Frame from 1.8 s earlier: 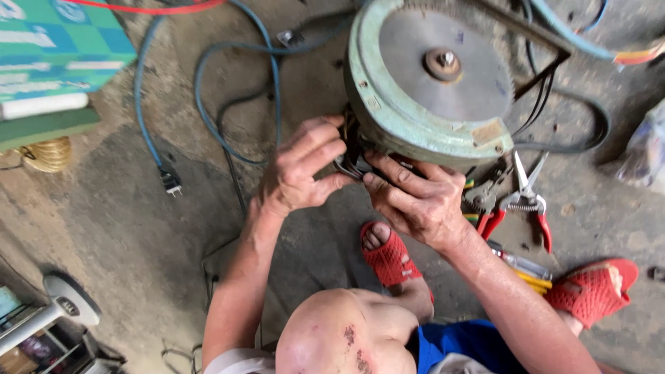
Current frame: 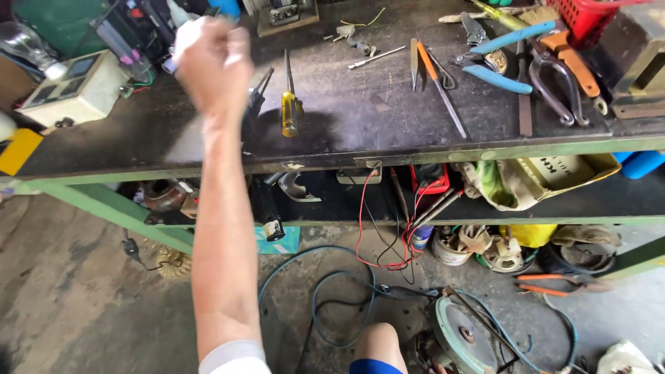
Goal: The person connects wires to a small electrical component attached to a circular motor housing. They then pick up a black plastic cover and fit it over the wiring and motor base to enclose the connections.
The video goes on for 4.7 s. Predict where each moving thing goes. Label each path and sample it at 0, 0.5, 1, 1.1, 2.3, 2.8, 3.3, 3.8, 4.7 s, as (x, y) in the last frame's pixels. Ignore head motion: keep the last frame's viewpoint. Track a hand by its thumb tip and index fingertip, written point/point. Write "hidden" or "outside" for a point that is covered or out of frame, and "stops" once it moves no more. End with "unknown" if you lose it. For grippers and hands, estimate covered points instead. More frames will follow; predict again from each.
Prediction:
curved gray-green plastic handle cover: (294, 190) (294, 190) (294, 190) (294, 190) hidden (401, 368) outside outside (391, 324)

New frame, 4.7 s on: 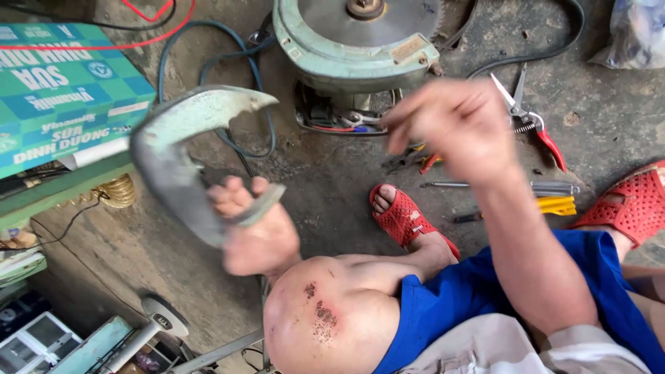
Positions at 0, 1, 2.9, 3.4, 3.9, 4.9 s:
curved gray-green plastic handle cover: (171, 177) (373, 200) (338, 105) (338, 108) (337, 112) (337, 117)
left hand: (227, 201)/(239, 178) (324, 250)/(343, 194) unknown
right hand: (397, 122)/(378, 116) (411, 213)/(383, 175) (418, 109)/(429, 112) unknown

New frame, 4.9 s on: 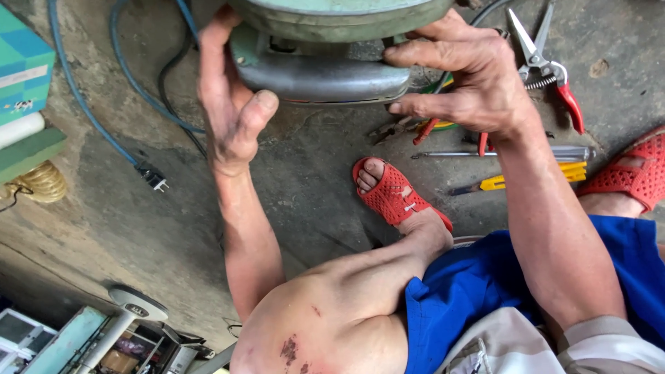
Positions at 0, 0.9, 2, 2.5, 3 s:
curved gray-green plastic handle cover: (320, 79) (327, 79) (328, 87) (322, 90) (334, 93)
left hand: (266, 100)/(239, 10) (310, 105)/(270, 54) (316, 114)/(287, 56) (228, 48)/(225, 12) (246, 44)/outside
right hand: (393, 111)/(391, 50) (410, 102)/(402, 43) (391, 57)/(393, 21) (394, 61)/(384, 21) (419, 66)/(409, 45)

